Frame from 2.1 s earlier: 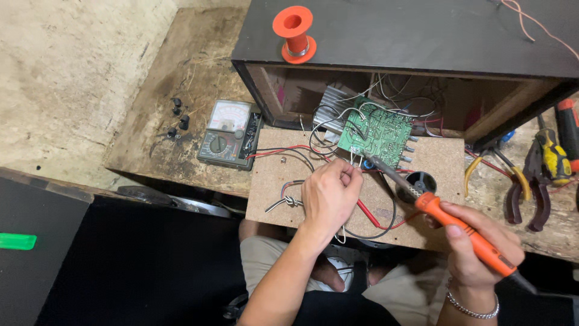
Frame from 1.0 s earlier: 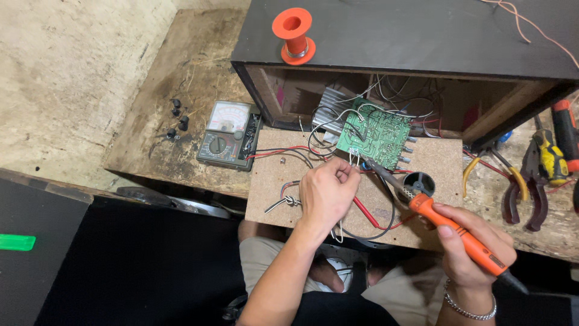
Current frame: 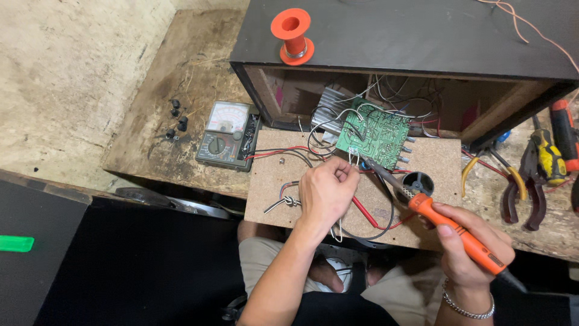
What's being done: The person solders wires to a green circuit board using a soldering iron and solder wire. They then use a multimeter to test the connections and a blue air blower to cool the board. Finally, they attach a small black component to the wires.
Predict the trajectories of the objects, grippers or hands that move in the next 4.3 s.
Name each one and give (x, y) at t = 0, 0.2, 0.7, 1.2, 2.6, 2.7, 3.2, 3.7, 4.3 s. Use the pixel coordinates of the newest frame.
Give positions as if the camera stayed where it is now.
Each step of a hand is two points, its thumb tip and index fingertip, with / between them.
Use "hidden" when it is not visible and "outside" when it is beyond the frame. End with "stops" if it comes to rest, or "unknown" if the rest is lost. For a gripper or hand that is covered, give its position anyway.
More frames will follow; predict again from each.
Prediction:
orange soldering iron: (435, 215) (435, 214) (445, 220) (447, 220) hidden hidden outside outside outside
pair of white wires: (340, 226) (340, 226) (340, 226) (340, 226) (340, 224) (337, 227) (336, 199) (344, 206) (325, 199)
left hand: (354, 171)/(352, 176) (354, 170)/(352, 175) (353, 170)/(351, 176) (353, 171)/(351, 177) (360, 167)/(355, 171) (361, 165)/(355, 170) (345, 234)/(320, 202) (341, 260)/(325, 211) (296, 248)/(297, 236)
right hand: (443, 223)/(442, 208) (443, 223)/(442, 207) (456, 229)/(455, 211) (458, 231)/(458, 212) outside outside outside (537, 153)/(541, 140) (543, 134)/(552, 124)

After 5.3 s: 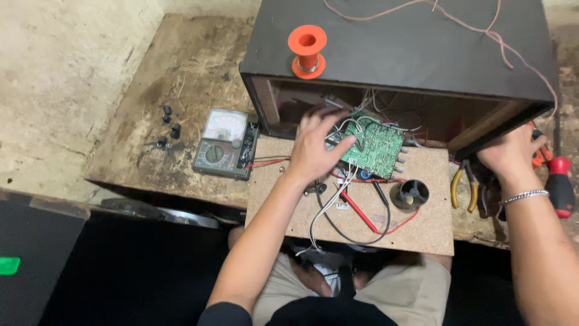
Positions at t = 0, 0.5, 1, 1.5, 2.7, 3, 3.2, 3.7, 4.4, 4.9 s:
wooden-handled brush: hidden hidden (368, 191) (372, 205) (382, 153) (371, 156) (376, 155) (375, 158) (500, 159) (480, 163)
left hand: (353, 137)/(345, 114) (346, 142)/(343, 124) (346, 142)/(341, 129) (346, 143)/(341, 129) (346, 142)/(337, 139) (346, 143)/(339, 140) (347, 143)/(340, 140) (348, 144)/(341, 141) (349, 147)/(330, 118) (271, 249)/(262, 245)
right hand: (470, 133)/(494, 113) (538, 129)/(533, 130) (406, 160)/(403, 156) (357, 213)/(361, 204) (356, 164)/(361, 163) (352, 165)/(351, 160) (355, 165)/(356, 162) (353, 164)/(352, 162) (507, 178)/(536, 158) (327, 284)/(324, 274)

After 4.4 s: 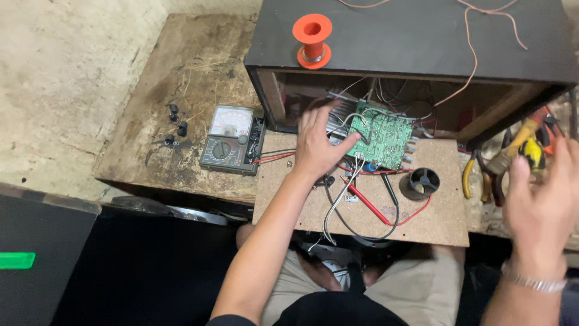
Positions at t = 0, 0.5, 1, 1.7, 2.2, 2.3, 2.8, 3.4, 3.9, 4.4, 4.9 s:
pair of white wires: (337, 201) (337, 201) (337, 201) (337, 201) (337, 201) (337, 201) (337, 201) (337, 201) (337, 201) (348, 206) (364, 217)
wooden-handled brush: (516, 145) (493, 150) stops
red multimeter probe: (369, 205) (369, 205) (369, 205) (369, 205) (369, 205) (369, 205) (366, 203) (443, 203) (496, 270) (422, 289) (331, 309)
black multimeter probe: (389, 187) (389, 187) (389, 187) (389, 187) (389, 187) (389, 187) (389, 187) (449, 201) (525, 298) (416, 302) (405, 307)
left hand: (358, 136)/(337, 108) (281, 243)/(271, 239) (296, 244)/(297, 238) (280, 186)/(289, 161) (297, 172)/(298, 155) (298, 170)/(299, 155) (281, 184)/(281, 186) (301, 184)/(293, 193) (291, 193)/(279, 205) (343, 230)/(334, 224) (355, 183)/(360, 168)
right hand: (525, 163)/(556, 142) (338, 277)/(334, 268) (358, 306)/(342, 292) outside/(284, 323) (331, 305)/(321, 293) (333, 295)/(324, 281) (374, 225)/(386, 194) (464, 226)/(475, 226) (500, 300)/(511, 277) (407, 301)/(400, 295) (338, 315)/(326, 306)

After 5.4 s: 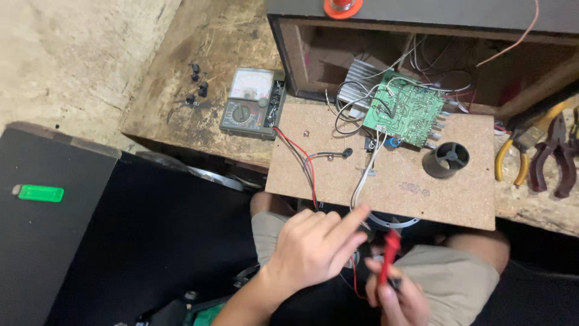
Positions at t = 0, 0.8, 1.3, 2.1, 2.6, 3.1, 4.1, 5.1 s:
red multimeter probe: (389, 256) (348, 142) (348, 139) (350, 139) (348, 140) (349, 140) (351, 140) (354, 138)
black multimeter probe: (394, 283) (427, 134) (423, 130) (419, 135) (416, 134) (420, 135) stops
left hand: (367, 238)/(374, 207) (365, 137)/(366, 126) (367, 133)/(369, 124) (366, 133)/(371, 126) (366, 135)/(370, 127) (366, 134)/(370, 127) (367, 135)/(371, 128) (371, 134)/(375, 126)
right hand: (379, 286)/(367, 261) (433, 130)/(422, 114) (404, 131)/(403, 125) (401, 134)/(404, 132) (401, 136)/(402, 132) (403, 132)/(404, 130) (407, 133)/(407, 136) (408, 134)/(407, 136)

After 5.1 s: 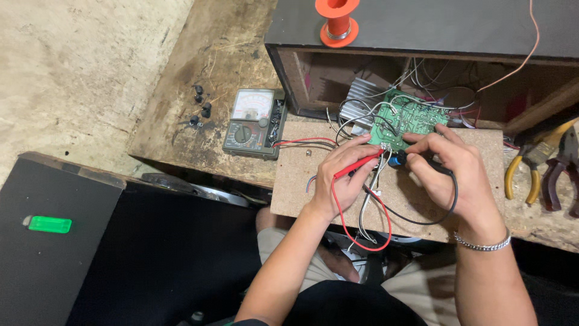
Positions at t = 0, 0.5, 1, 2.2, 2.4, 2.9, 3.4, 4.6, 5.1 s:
red multimeter probe: (357, 164) (359, 166) (360, 167) (362, 167) (361, 167) (363, 166) (354, 163) (365, 206) (350, 202)
black multimeter probe: (430, 163) (432, 162) (430, 162) (425, 161) (422, 159) (422, 161) (423, 159) (449, 176) (426, 189)
left hand: (375, 160)/(378, 152) (377, 162)/(380, 153) (379, 162)/(383, 153) (378, 162)/(382, 153) (378, 164)/(381, 155) (377, 163)/(381, 154) (370, 158)/(374, 148) (382, 191)/(394, 176) (369, 161)/(366, 150)
right hand: (413, 159)/(412, 160) (413, 154)/(411, 155) (411, 155)/(409, 156) (406, 157)/(405, 153) (403, 158)/(403, 153) (403, 158)/(402, 154) (403, 158)/(403, 153) (430, 176)/(431, 161) outside/(568, 200)

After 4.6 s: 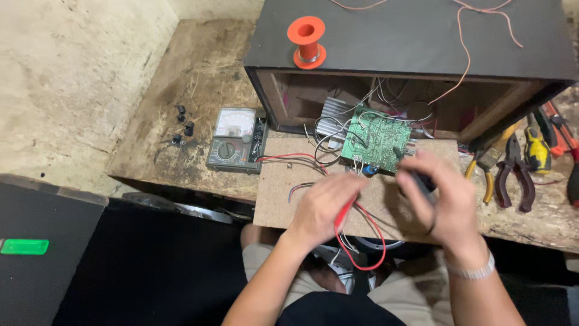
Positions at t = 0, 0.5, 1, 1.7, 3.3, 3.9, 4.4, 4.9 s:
orange soldering iron: hidden hidden hidden outside hidden (456, 268) (434, 219) (427, 214)
red multimeter probe: (345, 212) (331, 210) stops
black multimeter probe: (416, 178) (398, 192) stops
blue and yellow desoldering pump: hidden hidden hidden hidden (393, 303) (405, 312) (249, 153) (269, 141)
left hand: (356, 193)/(366, 180) (343, 167)/(341, 158) (353, 159)/(349, 145) (353, 161)/(346, 150) (391, 322)/(393, 280) (408, 325)/(411, 293) (290, 155)/(251, 146) (292, 127)/(278, 121)
right hand: (397, 178)/(397, 164) (538, 197)/(515, 194) outside outside (557, 323)/outside outside/(463, 279) (451, 237)/(445, 209) (442, 230)/(433, 206)

